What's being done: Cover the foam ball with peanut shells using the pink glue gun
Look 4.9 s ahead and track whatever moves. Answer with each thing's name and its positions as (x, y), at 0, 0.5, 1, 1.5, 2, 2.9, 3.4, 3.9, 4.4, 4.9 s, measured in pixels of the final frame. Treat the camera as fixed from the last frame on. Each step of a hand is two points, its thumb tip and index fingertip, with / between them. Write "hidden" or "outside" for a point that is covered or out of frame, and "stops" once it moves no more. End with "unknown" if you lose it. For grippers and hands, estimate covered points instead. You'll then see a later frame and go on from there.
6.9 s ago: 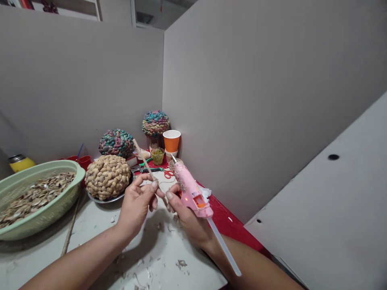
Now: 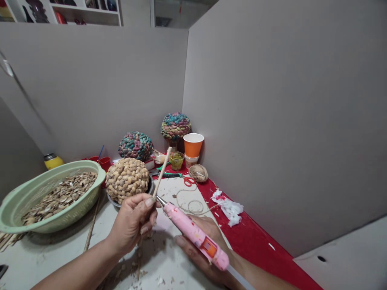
pink hot glue gun: (195, 234) (196, 237) (193, 234) (191, 231) (187, 217) (182, 202) (190, 206) stops
twine-wrapped wooden stick: (154, 197) (155, 198) (155, 196) (153, 196) (145, 184) (155, 196) (161, 202) (165, 207) stops
left hand: (155, 198)/(158, 209) (157, 200)/(157, 209) (154, 201)/(155, 202) (152, 202)/(152, 197) (147, 187)/(146, 197) (158, 195)/(159, 206) (162, 202)/(165, 215) (169, 215)/(167, 221) (170, 213)/(175, 223) (171, 217)/(172, 219)

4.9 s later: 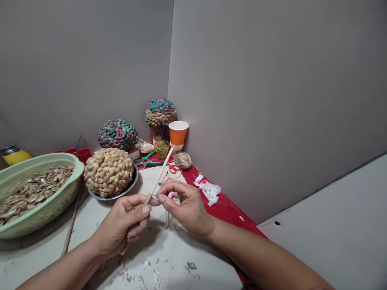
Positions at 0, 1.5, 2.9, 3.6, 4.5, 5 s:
twine-wrapped wooden stick: (149, 200) (151, 200) (153, 209) (154, 203) (135, 196) (160, 178)
left hand: (153, 207)/(154, 209) (153, 202)/(156, 212) (151, 210)/(159, 226) (155, 202)/(158, 209) (140, 192)/(150, 195) (157, 209)/(153, 211)
right hand: (159, 195)/(158, 200) (159, 195)/(160, 199) (158, 185)/(158, 188) (156, 195)/(166, 208) (166, 184)/(158, 182) (163, 192)/(155, 191)

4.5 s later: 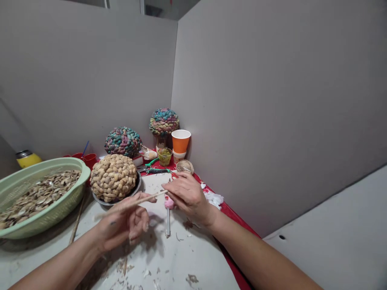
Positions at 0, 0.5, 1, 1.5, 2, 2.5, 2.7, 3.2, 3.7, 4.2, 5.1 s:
twine-wrapped wooden stick: (139, 201) (160, 188) (150, 199) (162, 212) (176, 226) (153, 273) (141, 282) (143, 255) (151, 240) (151, 238) (150, 234)
twine-wrapped wooden stick: (77, 222) (77, 222) (77, 222) (77, 222) (77, 222) (70, 251) (58, 279) (110, 263) (140, 236) (148, 235) (149, 229)
left hand: (144, 198)/(153, 201) (160, 215)/(155, 218) (164, 268)/(180, 250) (155, 275)/(167, 273) (76, 228)/(62, 241) (76, 240)/(68, 239) (74, 251)/(77, 238) (114, 251)/(116, 233) (145, 229)/(142, 217) (151, 230)/(149, 216) (151, 233)/(148, 215)
right hand: (169, 192)/(161, 189) (166, 199)/(157, 198) (167, 211)/(162, 201) (171, 220)/(166, 216) (195, 192)/(187, 209) (154, 227)/(163, 247) (149, 278)/(159, 286) (146, 233)/(147, 246) (147, 225)/(149, 234) (146, 225)/(148, 233) (147, 221)/(150, 231)

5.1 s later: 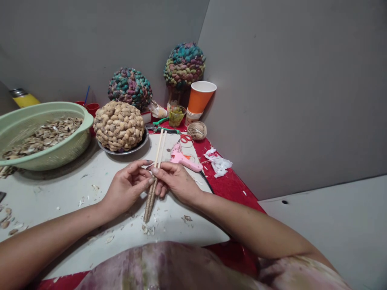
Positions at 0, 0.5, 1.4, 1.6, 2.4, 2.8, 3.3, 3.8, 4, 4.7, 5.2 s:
twine-wrapped wooden stick: (156, 176) (156, 175) (149, 173) (146, 173) (69, 194) (70, 184) stops
twine-wrapped wooden stick: (153, 175) (152, 175) (145, 174) (142, 173) (67, 193) (68, 181) (63, 182) stops
left hand: (154, 179)/(151, 165) (153, 180)/(150, 165) (156, 179)/(151, 185) (153, 177)/(147, 183) (70, 197)/(67, 204) (69, 186)/(67, 192) (83, 189)/(88, 182) (148, 193)/(163, 190) (141, 192)/(157, 188) (147, 202)/(161, 197) (151, 206)/(163, 206)
right hand: (151, 169)/(152, 178) (149, 171)/(153, 180) (171, 149)/(164, 155) (179, 141)/(177, 153) (164, 152)/(165, 166) (162, 154)/(164, 161) (166, 158)/(176, 170) (163, 154)/(166, 160) (161, 156)/(166, 163) (159, 159)/(166, 168) (158, 159)/(163, 167)

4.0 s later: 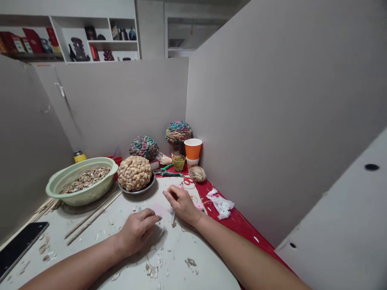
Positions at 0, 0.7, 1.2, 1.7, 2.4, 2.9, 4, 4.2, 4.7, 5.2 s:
multicolored peanut-shell balloon with small basket: (144, 149) (144, 149) (144, 149) (144, 149) (144, 149) (143, 149) (150, 136) (150, 135) (165, 111) (164, 112)
left hand: (150, 223)/(162, 220) (153, 232)/(164, 228) (157, 241)/(167, 241) (160, 241)/(174, 237) (179, 245)/(176, 240) unknown
right hand: (165, 192)/(170, 200) (164, 195)/(171, 204) (163, 196)/(168, 203) (164, 177)/(168, 184) (150, 159)/(133, 146) (151, 157)/(136, 145) (156, 145)/(151, 126) (158, 144)/(153, 124) (169, 125)/(178, 97) (173, 126)/(187, 91)

